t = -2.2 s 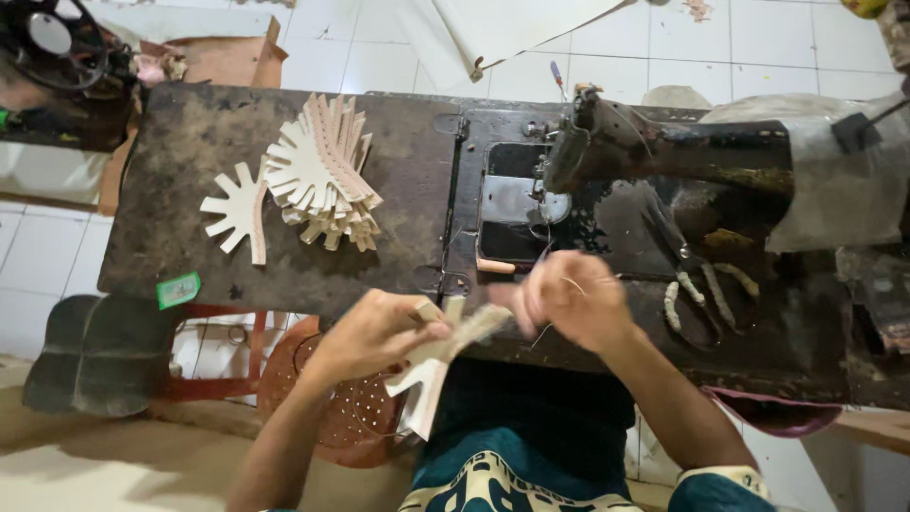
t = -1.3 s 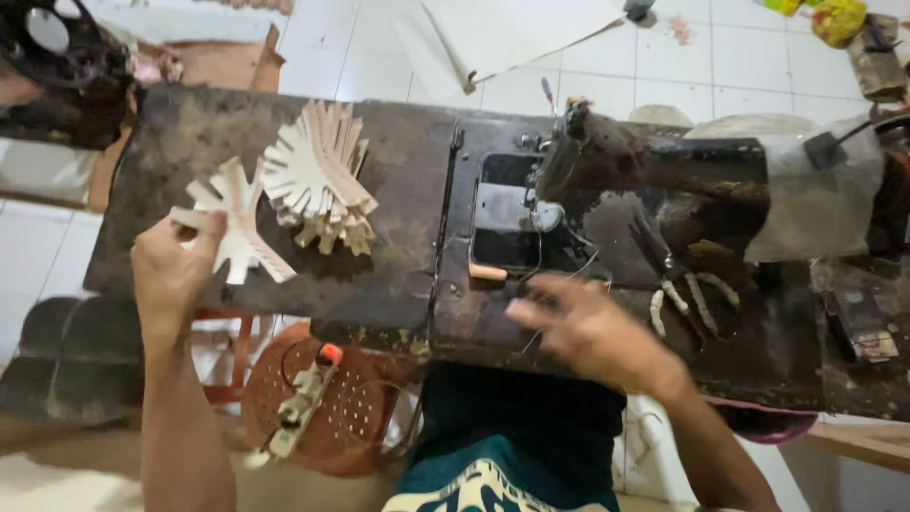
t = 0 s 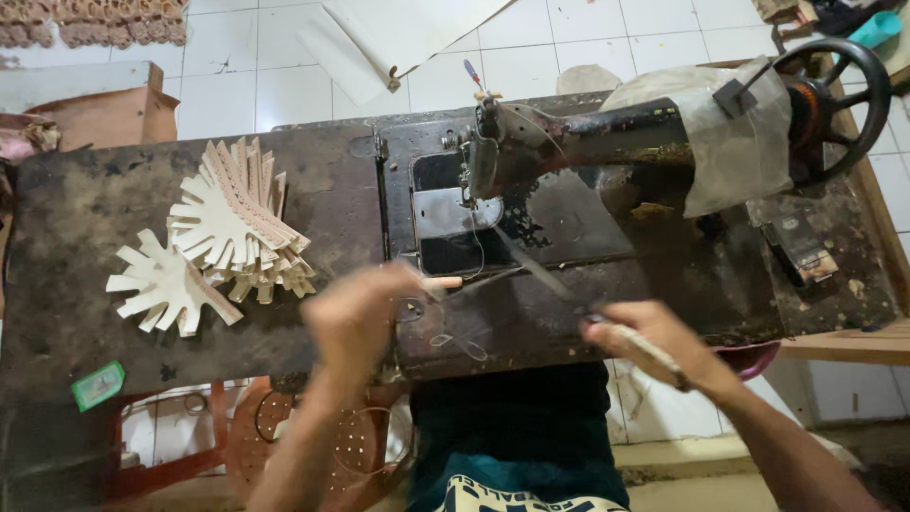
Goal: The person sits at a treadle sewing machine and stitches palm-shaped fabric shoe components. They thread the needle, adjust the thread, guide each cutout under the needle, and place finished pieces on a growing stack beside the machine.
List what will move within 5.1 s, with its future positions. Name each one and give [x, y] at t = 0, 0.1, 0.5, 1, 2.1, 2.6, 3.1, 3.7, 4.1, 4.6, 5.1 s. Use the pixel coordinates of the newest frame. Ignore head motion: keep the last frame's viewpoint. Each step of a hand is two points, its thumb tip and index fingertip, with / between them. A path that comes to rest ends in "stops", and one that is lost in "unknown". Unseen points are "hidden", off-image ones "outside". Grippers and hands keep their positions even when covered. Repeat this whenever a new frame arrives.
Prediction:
large scissors with wrapped handles: [597, 316] [645, 306] [641, 270] [615, 331] [622, 268] [605, 277] [606, 261] stops
left hand: [398, 280]/[406, 273] [326, 168]/[328, 163] [367, 37]/outside [473, 286]/[463, 246] [381, 56]/outside [710, 215]/[767, 196] [614, 324]/[638, 313] [670, 420]/[679, 409] [671, 374]/[674, 354] [660, 357]/[652, 331] [642, 335]/[632, 339]
right hand: [589, 328]/[583, 328] [611, 310]/[629, 284] [612, 288]/[645, 264] [632, 332]/[577, 351] [614, 265]/[645, 247] [598, 278]/[623, 259] [551, 392]/[551, 390] [726, 376]/[718, 374] [715, 355]/[710, 357] [687, 344]/[687, 337] [669, 328]/[665, 325]

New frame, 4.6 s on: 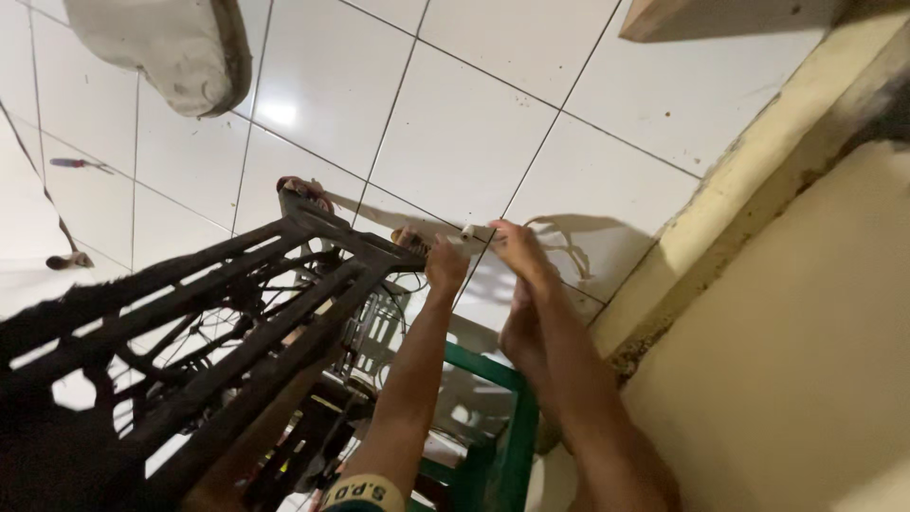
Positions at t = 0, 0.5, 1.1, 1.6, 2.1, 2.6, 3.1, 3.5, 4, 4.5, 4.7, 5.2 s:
left hand: [481, 232]/[445, 209] [439, 233]/[443, 238] [469, 249]/[423, 233] [509, 397]/[499, 363] outside outside outside outside outside outside outside outside
right hand: [457, 225]/[460, 194] [427, 220]/[434, 202] [467, 231]/[479, 222] [492, 332]/[502, 314] outside outside outside outside unknown

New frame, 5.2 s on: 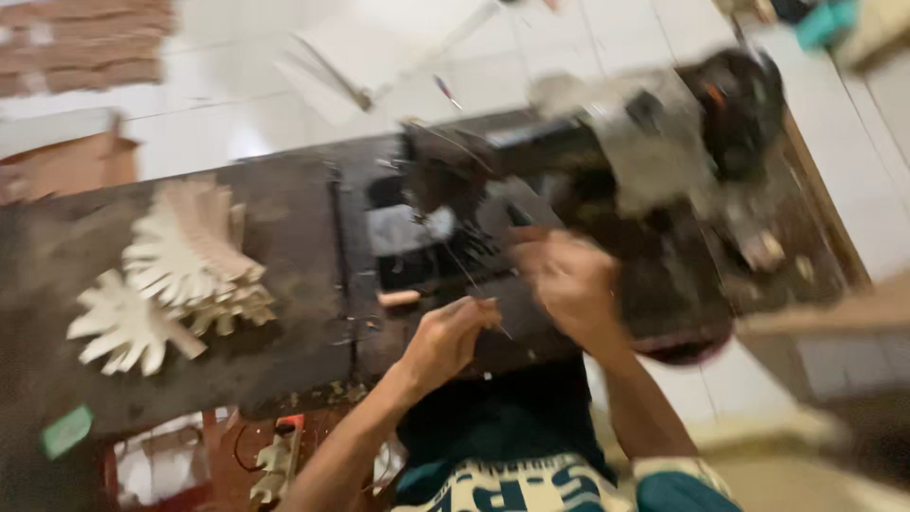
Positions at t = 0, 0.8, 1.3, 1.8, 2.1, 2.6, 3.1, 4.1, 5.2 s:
black sewing machine handwheel: [739, 114] [738, 135] [737, 147] [733, 107] stops
thin white sewing thread: [469, 277] [445, 281] [433, 270] [433, 264] [437, 264] [445, 234] [430, 233] [461, 256] [444, 236]
left hand: [470, 315]/[485, 310] [456, 323]/[460, 322] [438, 300]/[451, 296] [438, 293]/[447, 289] [470, 317]/[478, 309] [379, 163]/[375, 151] [380, 145]/[395, 177] [436, 235]/[433, 223] [479, 303]/[491, 284]

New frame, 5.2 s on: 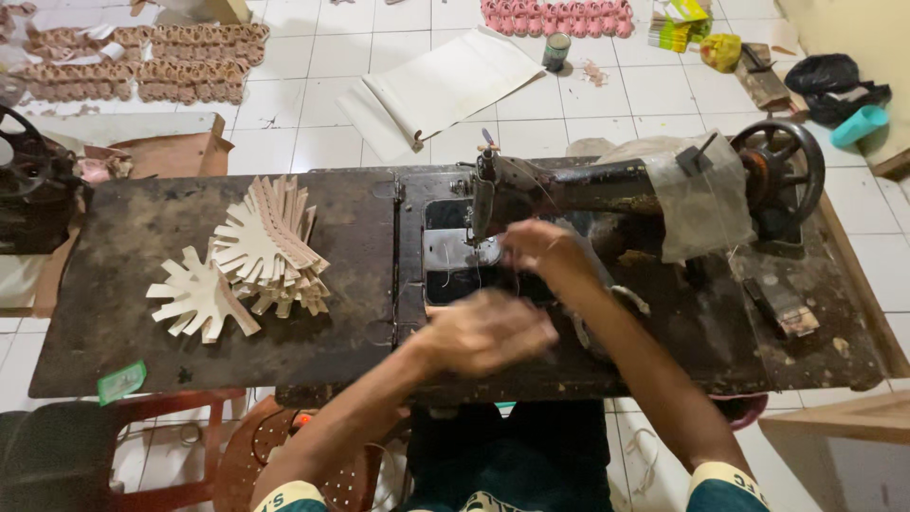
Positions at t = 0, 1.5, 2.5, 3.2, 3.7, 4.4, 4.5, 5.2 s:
cream palm-shaped fabric cutout: [200, 292] [200, 292] [197, 286] [348, 337] [476, 313] stops
thin white sewing thread: [491, 265] [496, 262] [512, 282] [497, 273] [505, 279] [505, 283] [505, 281] [501, 276]
left hand: [523, 326]/[538, 308] [449, 182]/[453, 189] [200, 276]/[170, 265] [323, 312]/[316, 297] [474, 297]/[477, 270] [472, 297]/[476, 269] [473, 296]/[476, 268] [489, 310]/[474, 271]
right hand: [519, 247]/[511, 245] [520, 251]/[509, 245] [548, 274]/[546, 286] [505, 265]/[510, 248] [514, 233]/[511, 226] [516, 247]/[516, 245] [512, 253]/[515, 252] [501, 265]/[504, 262]

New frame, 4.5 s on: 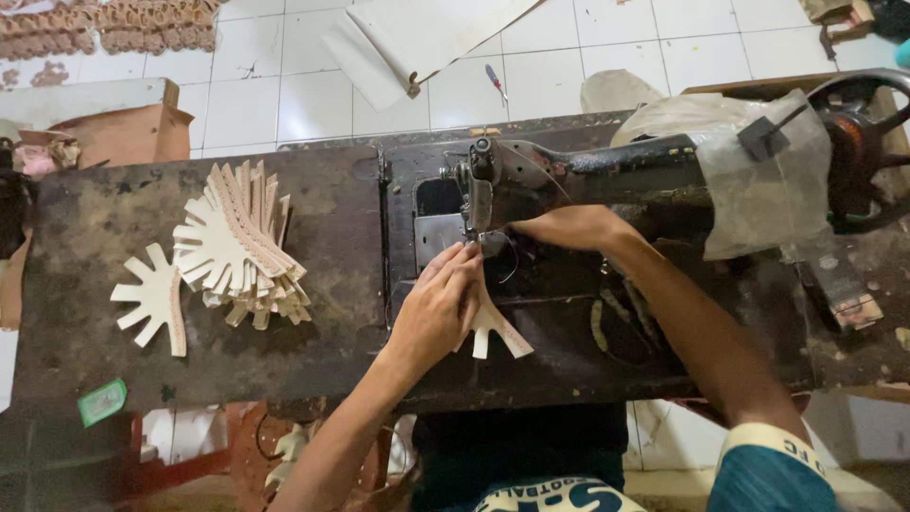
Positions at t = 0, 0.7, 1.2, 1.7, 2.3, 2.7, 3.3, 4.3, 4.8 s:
cream palm-shaped fabric cutout: [482, 307] [481, 304] [481, 302] [482, 291] [472, 275] [473, 264] [461, 249] [448, 214] [444, 178]
left hand: [476, 288]/[478, 256] [494, 302]/[476, 258] [494, 301]/[475, 259] [492, 293]/[475, 249] [492, 304]/[472, 266] [488, 285]/[451, 235] [476, 280]/[456, 220] [458, 250]/[457, 199] [443, 198]/[439, 151]
right hand: [521, 226]/[524, 222] [508, 243]/[512, 238] [508, 244]/[518, 241] [536, 223]/[542, 227] [502, 271]/[488, 254] [502, 270]/[490, 255] [501, 270]/[488, 254] [660, 262]/[665, 239] [858, 86]/[853, 74]

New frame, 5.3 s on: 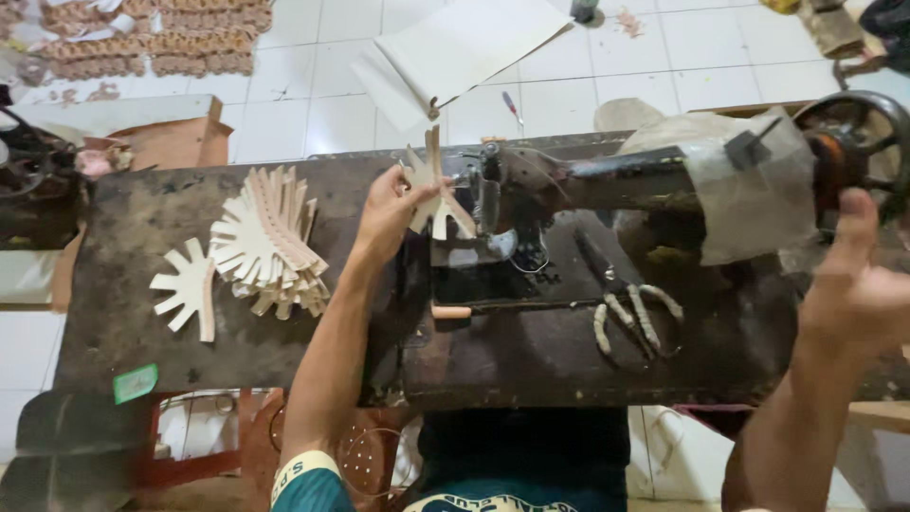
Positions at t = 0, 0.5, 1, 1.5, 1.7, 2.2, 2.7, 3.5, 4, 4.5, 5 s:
cream palm-shaped fabric cutout: [434, 189] [441, 190] [453, 173] stops
cream palm-shaped fabric cutout: [189, 286] [189, 286] [189, 286] [189, 286] [198, 289] [310, 324] [475, 313] [485, 307] [480, 295] [481, 276] [476, 263]
left hand: [435, 184]/[431, 176] [436, 182]/[415, 156] [455, 181]/[455, 172] [307, 192]/[303, 179] [189, 225]/[165, 207] [262, 287]/[255, 278] [473, 291]/[483, 262] [478, 285]/[480, 254] [495, 315]/[462, 269] [501, 302]/[463, 255] [494, 286]/[466, 237]
right hand: [845, 224]/[879, 204] [552, 314]/[562, 282] [551, 311]/[559, 278] [550, 310]/[557, 275] [550, 307]/[558, 274] [592, 301]/[597, 264] [524, 241]/[522, 229] [519, 255]/[525, 250] [511, 277]/[495, 258] stops

